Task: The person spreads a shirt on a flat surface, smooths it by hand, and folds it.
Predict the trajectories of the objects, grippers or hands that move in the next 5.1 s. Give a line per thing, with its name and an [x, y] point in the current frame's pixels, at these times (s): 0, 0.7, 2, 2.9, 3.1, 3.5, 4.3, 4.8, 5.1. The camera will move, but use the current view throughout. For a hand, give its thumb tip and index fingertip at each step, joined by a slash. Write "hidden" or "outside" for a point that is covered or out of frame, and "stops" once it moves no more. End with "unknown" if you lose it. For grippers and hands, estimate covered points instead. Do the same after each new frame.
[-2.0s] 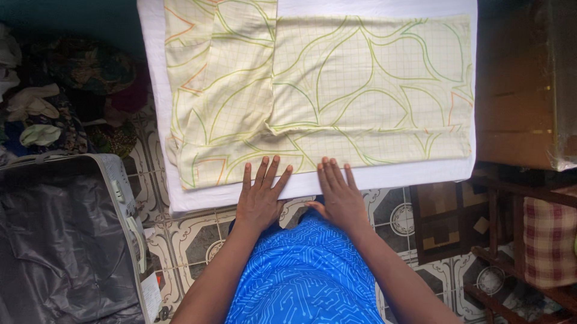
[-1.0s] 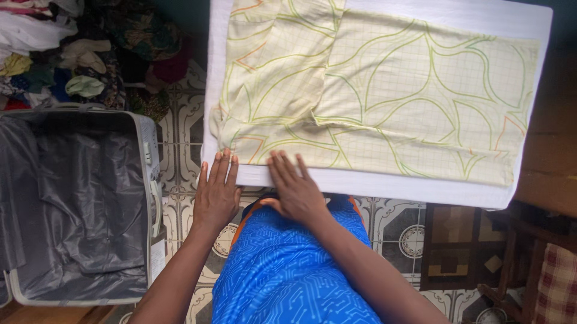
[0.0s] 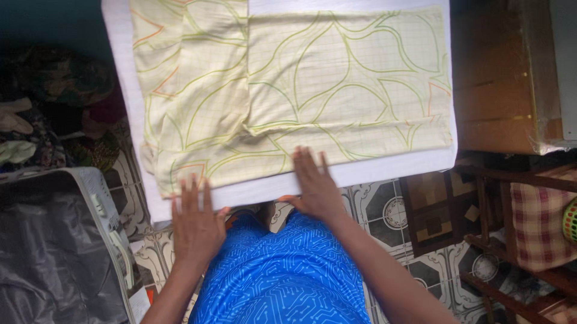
left hand: [227, 208]/[206, 179] [285, 172]/[267, 150] [290, 171]/[254, 148] [297, 169]/[267, 149] [283, 181]/[261, 148] [199, 209]/[164, 184] [185, 200]/[169, 189] [217, 188]/[183, 180] [225, 186]/[188, 181]
right hand: [280, 200]/[299, 153] [400, 136]/[430, 110] [339, 145]/[342, 104] [389, 157]/[399, 129] [385, 157]/[400, 129] [376, 158]/[397, 132] [308, 155]/[325, 151] [250, 18]/[263, 30] outside

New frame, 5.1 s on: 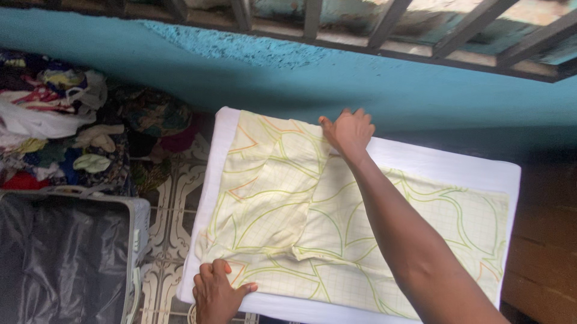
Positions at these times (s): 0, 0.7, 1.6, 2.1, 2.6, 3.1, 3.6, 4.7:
cream shirt with green and orange leaf pattern: [347, 225] [352, 229] [337, 223] [335, 231] [328, 243] [341, 237] [343, 238] [328, 227]
left hand: [254, 289]/[225, 271] [254, 286]/[226, 268] [243, 287]/[216, 266] [248, 287]/[221, 268] [247, 285]/[220, 264] [240, 248]/[236, 246] [250, 187]/[248, 187] [254, 263]/[258, 252]
right hand: [323, 119]/[340, 124] [306, 153]/[308, 162] [304, 190]/[313, 190] [315, 131]/[320, 127] [315, 170]/[319, 155] [282, 280]/[281, 257] [303, 296]/[301, 266] [291, 285]/[302, 271]

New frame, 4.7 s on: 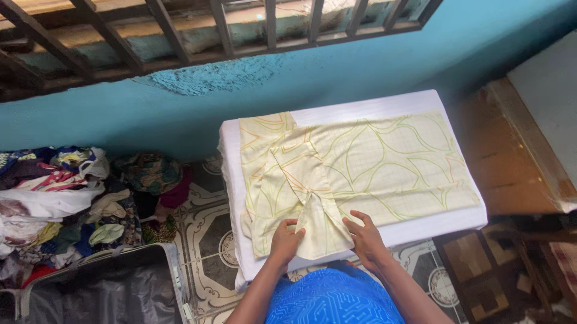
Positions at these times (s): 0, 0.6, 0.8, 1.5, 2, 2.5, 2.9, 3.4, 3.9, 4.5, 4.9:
cream shirt with green and orange leaf pattern: [347, 177] [354, 175] [351, 176] [352, 177] [352, 177] [353, 174] [361, 173] [359, 169] [357, 170] [360, 167] [365, 162]
left hand: [304, 229]/[303, 223] [322, 238]/[316, 239] [311, 233]/[317, 242] [312, 233]/[323, 237] [321, 248]/[315, 249] [333, 245]/[322, 247] [304, 215]/[309, 220] [290, 209]/[297, 215] [290, 228]/[287, 239] [294, 229]/[289, 240] [378, 205]/[363, 178]
right hand: [343, 221]/[344, 213] [338, 239]/[337, 236] [339, 239]/[338, 234] [342, 240]/[334, 227] [335, 247]/[334, 239] [336, 253]/[335, 243] [396, 241]/[389, 228] [464, 179]/[458, 169] [461, 186]/[457, 179] [467, 178]/[469, 166] [403, 199]/[408, 167]

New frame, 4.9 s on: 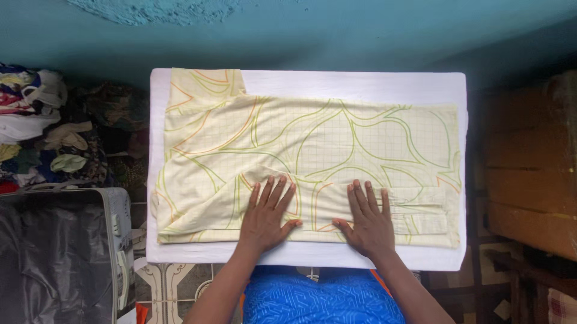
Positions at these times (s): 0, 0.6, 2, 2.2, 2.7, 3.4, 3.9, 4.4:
cream shirt with green and orange leaf pattern: [308, 165] [308, 165] [286, 172] [293, 164] stops
left hand: [301, 219]/[292, 184] [198, 205]/[188, 180] [258, 170]/[256, 166] [268, 173]/[264, 158] [312, 207]/[304, 177] [250, 213]/[244, 184] [218, 221]/[199, 199] [222, 220]/[197, 203]
right hand: [336, 219]/[354, 184] [340, 211]/[361, 177] [407, 180]/[411, 179] [392, 175]/[401, 161] [357, 202]/[378, 169] [318, 204]/[336, 173] [267, 214]/[276, 181] [224, 208]/[225, 164]

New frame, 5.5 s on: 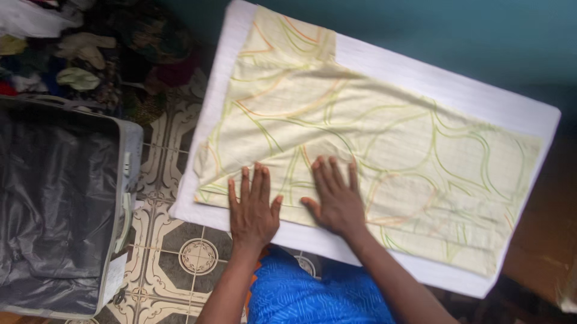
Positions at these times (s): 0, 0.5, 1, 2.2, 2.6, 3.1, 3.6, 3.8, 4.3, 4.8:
cream shirt with green and orange leaf pattern: [361, 155] [361, 155] [361, 155] [361, 155] [361, 155] [361, 155] [361, 155] [361, 155] [359, 162] [346, 162]
left hand: [280, 197]/[263, 168] [291, 201]/[274, 171] [368, 199]/[353, 158] [373, 202]/[358, 161] [401, 221]/[401, 186] [265, 190]/[248, 161] [194, 179]/[162, 164] [192, 179]/[164, 166] [198, 177]/[184, 181] [181, 164]/[179, 162]
right hand: [304, 201]/[318, 164] [407, 210]/[445, 183] [421, 222]/[453, 193] [449, 238]/[494, 224] [398, 222]/[426, 197] [400, 221]/[430, 199] [400, 221]/[430, 197] [403, 224]/[433, 201] [347, 229]/[358, 213] [337, 231]/[352, 213]

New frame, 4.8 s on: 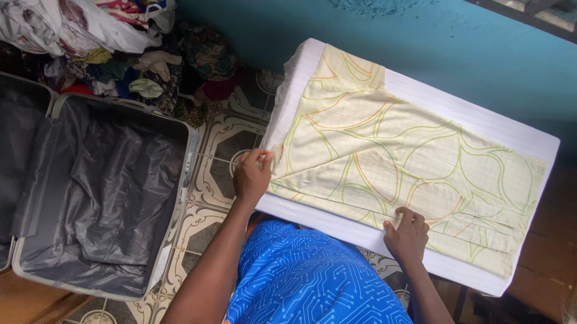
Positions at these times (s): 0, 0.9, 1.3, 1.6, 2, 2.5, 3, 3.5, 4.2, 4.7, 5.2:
left hand: [270, 155]/[265, 155] [272, 133]/[264, 137] [278, 182]/[266, 180] [275, 184]/[265, 175] [325, 217]/[330, 186] [296, 213]/[294, 178] [287, 213]/[290, 180] [300, 212]/[293, 175] [322, 231]/[326, 199] [324, 234]/[328, 203] [358, 239]/[354, 202]
right hand: [385, 224]/[398, 209] [385, 223]/[397, 208] [384, 221]/[397, 207] [386, 222]/[399, 208] [354, 215]/[373, 189] [350, 221]/[373, 192] [282, 212]/[303, 177] [351, 222]/[387, 205] [402, 255]/[439, 237] [409, 257]/[440, 234] [445, 244]/[485, 232]

